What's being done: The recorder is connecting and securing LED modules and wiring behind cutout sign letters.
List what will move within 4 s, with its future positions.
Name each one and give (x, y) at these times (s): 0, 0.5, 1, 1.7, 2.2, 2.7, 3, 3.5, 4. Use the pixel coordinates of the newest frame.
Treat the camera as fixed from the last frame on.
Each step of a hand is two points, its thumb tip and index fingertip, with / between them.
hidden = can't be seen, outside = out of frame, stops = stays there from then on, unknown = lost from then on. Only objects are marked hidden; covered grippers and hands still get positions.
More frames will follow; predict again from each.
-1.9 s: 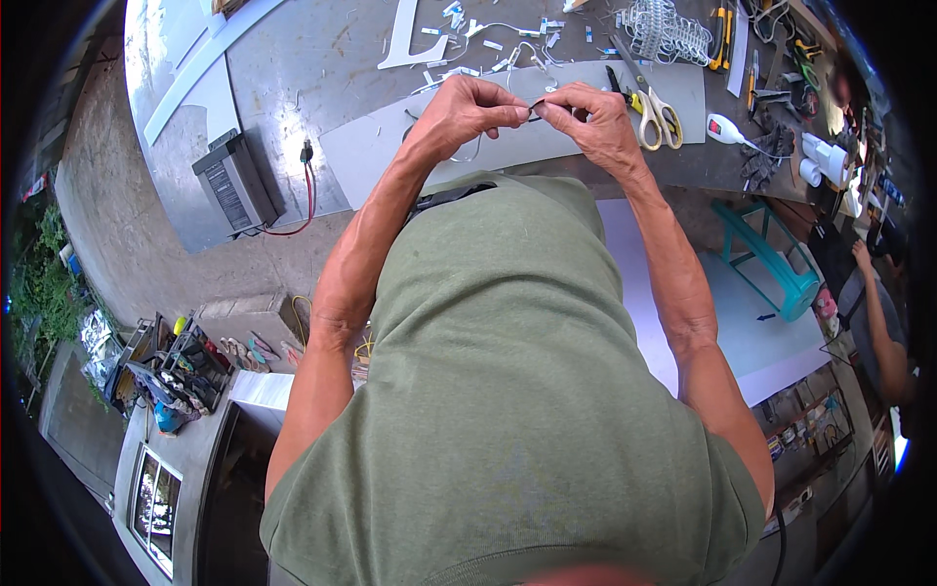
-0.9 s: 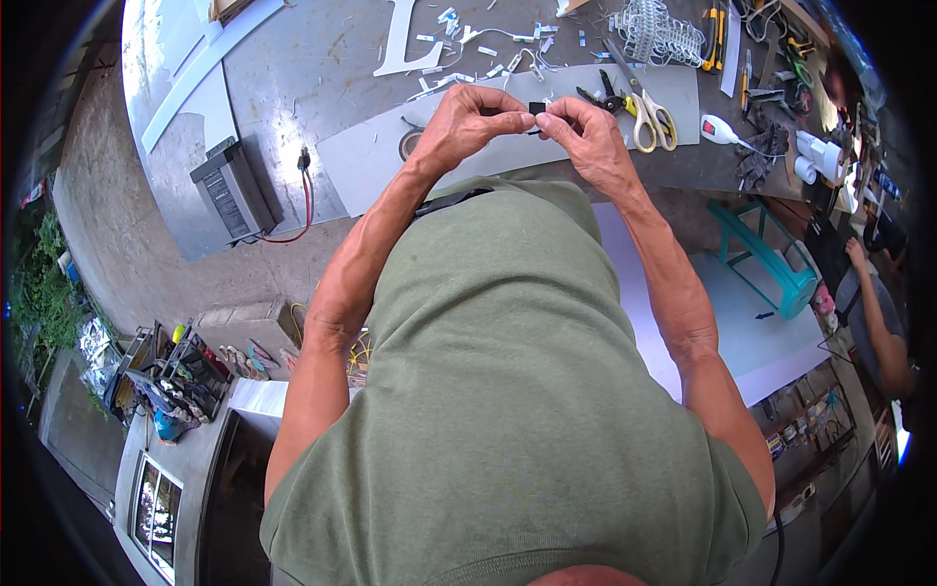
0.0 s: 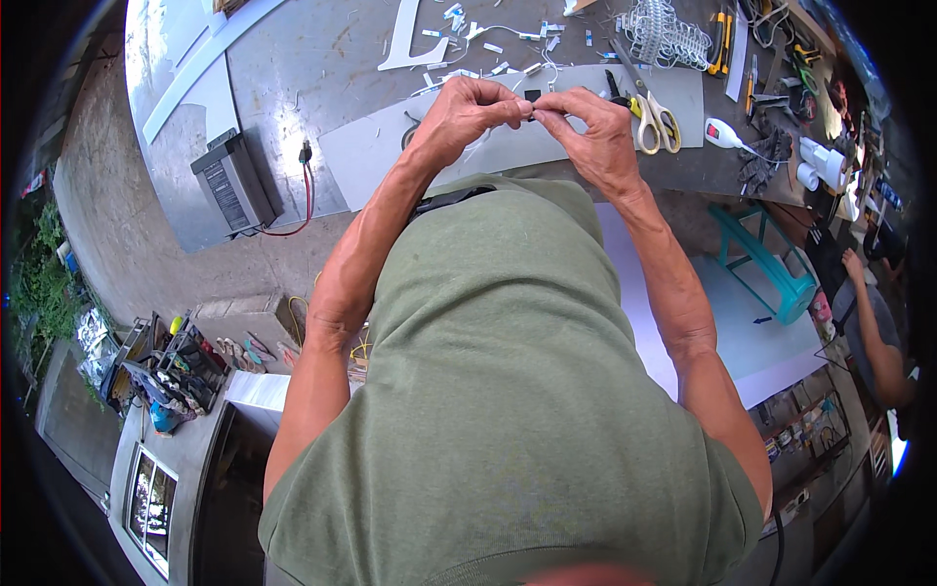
piece of black electrical tape: (531, 98) (536, 103) (536, 106) (537, 115) (541, 122) (536, 122) (533, 122) (535, 126) (524, 120)

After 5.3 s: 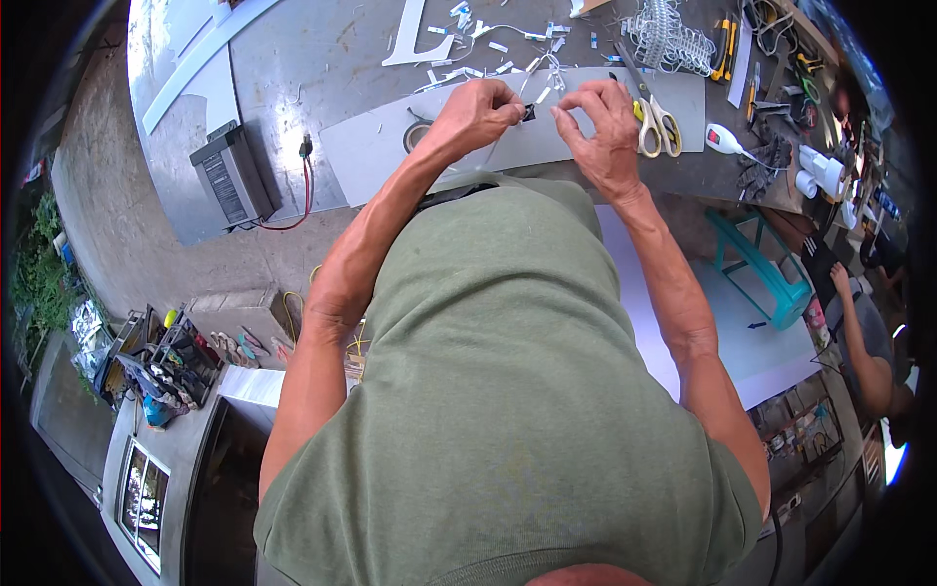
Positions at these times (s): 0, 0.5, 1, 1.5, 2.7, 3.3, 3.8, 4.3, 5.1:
white wired LED module string: (527, 105) (533, 117) (533, 121) (539, 105) (534, 117) (532, 143) (533, 144) (535, 138) (537, 131)
piece of black electrical tape: (529, 113) (537, 115) (539, 117) (532, 115) (532, 128) (534, 147) (535, 147) (535, 142) (538, 137)
left hand: (522, 111)/(515, 111) (529, 110)/(529, 113) (532, 115)/(529, 119) (521, 114)/(515, 108) (527, 132)/(527, 129) (531, 145)/(524, 149) (530, 144)/(523, 151) (529, 149)/(529, 138) (533, 142)/(527, 138)
right hand: (550, 123)/(557, 114) (527, 128)/(529, 128) (531, 128)/(531, 131) (529, 132)/(527, 134) (555, 134)/(551, 104) (543, 157)/(540, 132) (539, 155)/(538, 139) (545, 146)/(544, 136) (544, 146)/(556, 141)

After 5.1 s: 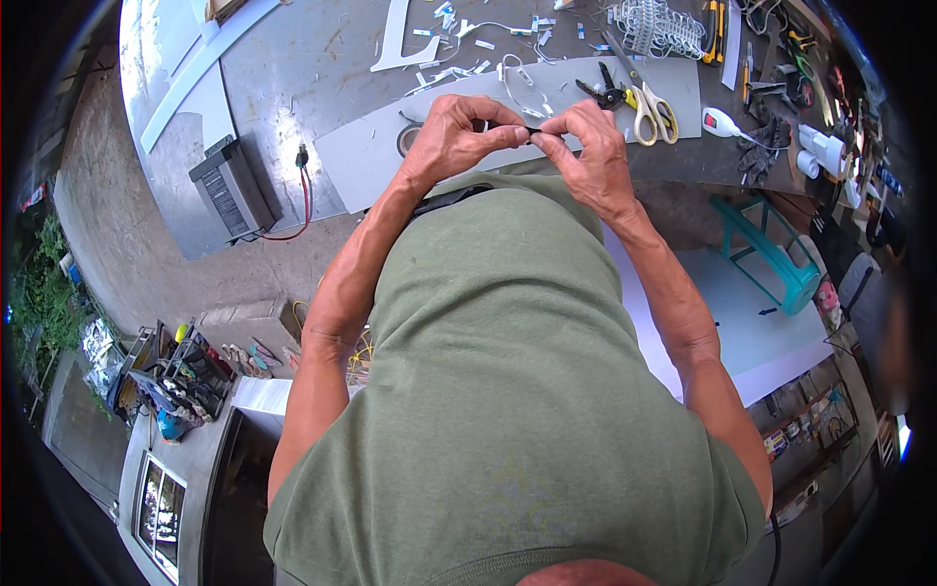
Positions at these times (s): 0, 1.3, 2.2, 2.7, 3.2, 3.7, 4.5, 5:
left hand: (527, 138)/(520, 134) (519, 135)/(520, 126) (520, 130)/(518, 123) (512, 126)/(514, 128) (519, 124)/(516, 127) (525, 127)/(519, 125) (507, 127)/(514, 136) (514, 116)/(517, 120)
right hand: (538, 141)/(549, 135) (535, 136)/(543, 131) (530, 135)/(534, 120) (535, 137)/(532, 104) (538, 135)/(538, 100) (536, 132)/(541, 97) (538, 140)/(528, 103) (518, 138)/(529, 98)

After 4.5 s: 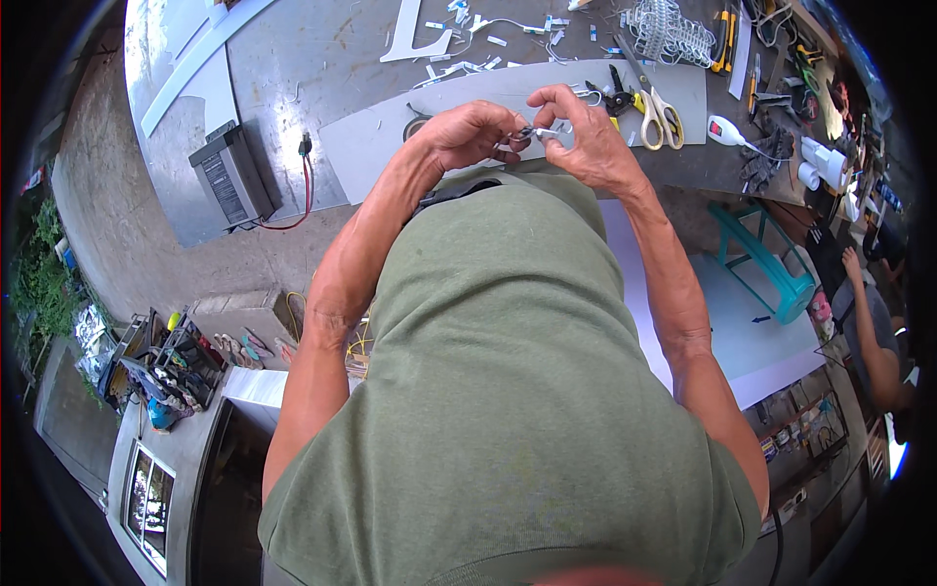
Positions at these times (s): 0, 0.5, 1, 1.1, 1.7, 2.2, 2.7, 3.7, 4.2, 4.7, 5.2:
left hand: (515, 124)/(522, 133) (523, 113)/(526, 118) (518, 117)/(524, 122) (518, 119)/(524, 124) (521, 121)/(523, 124) (520, 119)/(522, 122) (518, 122)/(521, 126) (530, 135)/(532, 125) (535, 141)/(535, 129) (523, 123)/(523, 125) (527, 128)/(521, 119)
right hand: (546, 139)/(538, 101) (526, 136)/(538, 96) (534, 133)/(528, 97) (537, 137)/(527, 100) (539, 141)/(532, 110) (533, 140)/(535, 105) (543, 136)/(533, 118) (544, 131)/(544, 123) (546, 136)/(550, 130) (543, 132)/(546, 118) (548, 132)/(547, 120)

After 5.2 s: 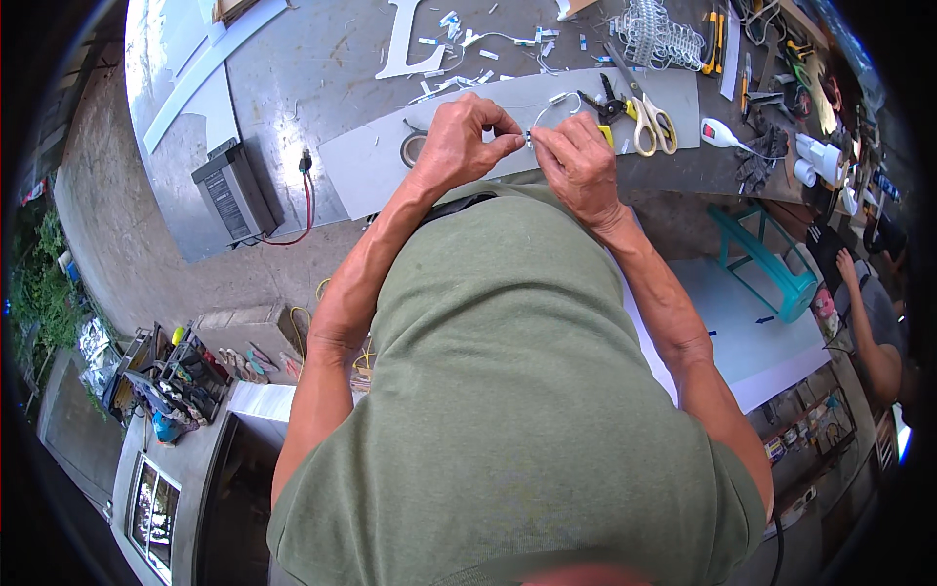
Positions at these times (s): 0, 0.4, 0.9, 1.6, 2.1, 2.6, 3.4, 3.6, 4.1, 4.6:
white wired LED module string: (531, 129) (531, 131) (541, 126) (532, 140) (528, 141) (533, 93) (479, 108) (455, 95) (492, 115) (528, 120)
piece of black electrical tape: (527, 139) (528, 143) (539, 135) (532, 137) (527, 140) (550, 90) hidden hidden hidden hidden
left hand: (520, 140)/(515, 132) (520, 143)/(520, 136) (532, 143)/(533, 132) (529, 138)/(519, 130) (523, 138)/(523, 127) (455, 97)/(461, 83) (425, 154)/(428, 143) (442, 146)/(435, 127) (483, 114)/(479, 103) (514, 101)/(508, 98)
right hand: (541, 144)/(539, 131) (538, 146)/(541, 140) (543, 136)/(552, 131) (539, 129)/(540, 122) (532, 137)/(536, 135) (554, 83)/(552, 88) (479, 114)/(485, 95) (462, 97)/(470, 84) (508, 103)/(513, 81) (541, 100)/(540, 96)

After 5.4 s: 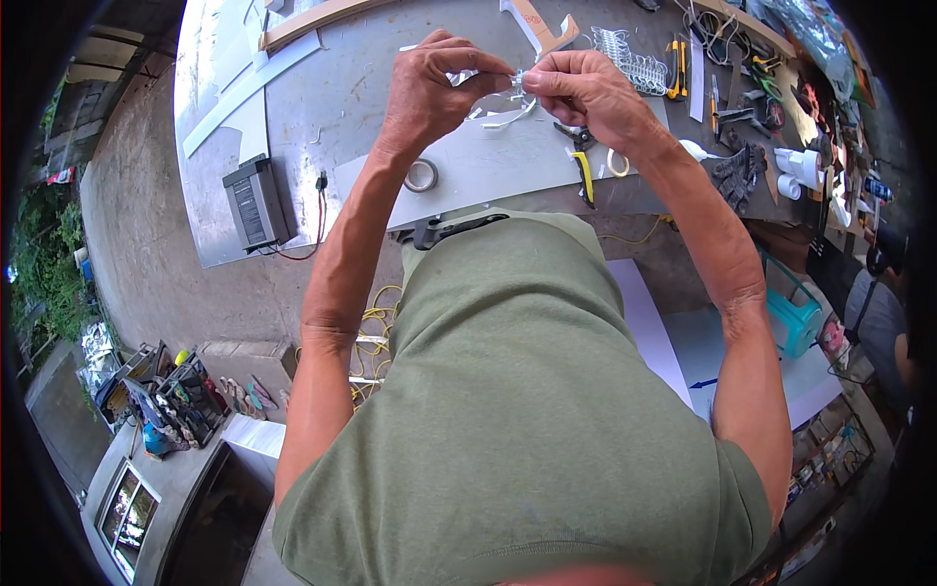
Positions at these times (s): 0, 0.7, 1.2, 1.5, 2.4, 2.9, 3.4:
white wired LED module string: (509, 105) (491, 98) (493, 162) (512, 156) (470, 133) (422, 148) (409, 159)
left hand: (503, 86)/(506, 73) (453, 74)/(467, 76) (488, 152)/(489, 151) (502, 161)/(503, 147) (398, 145)/(407, 137) (395, 154)/(397, 144) (395, 159)/(395, 152)
right hand: (527, 75)/(533, 90) (562, 53)/(544, 29) (517, 138)/(509, 132) (529, 148)/(536, 166) (511, 139)/(501, 127) (422, 171)/(409, 147) (415, 175)/(395, 147)

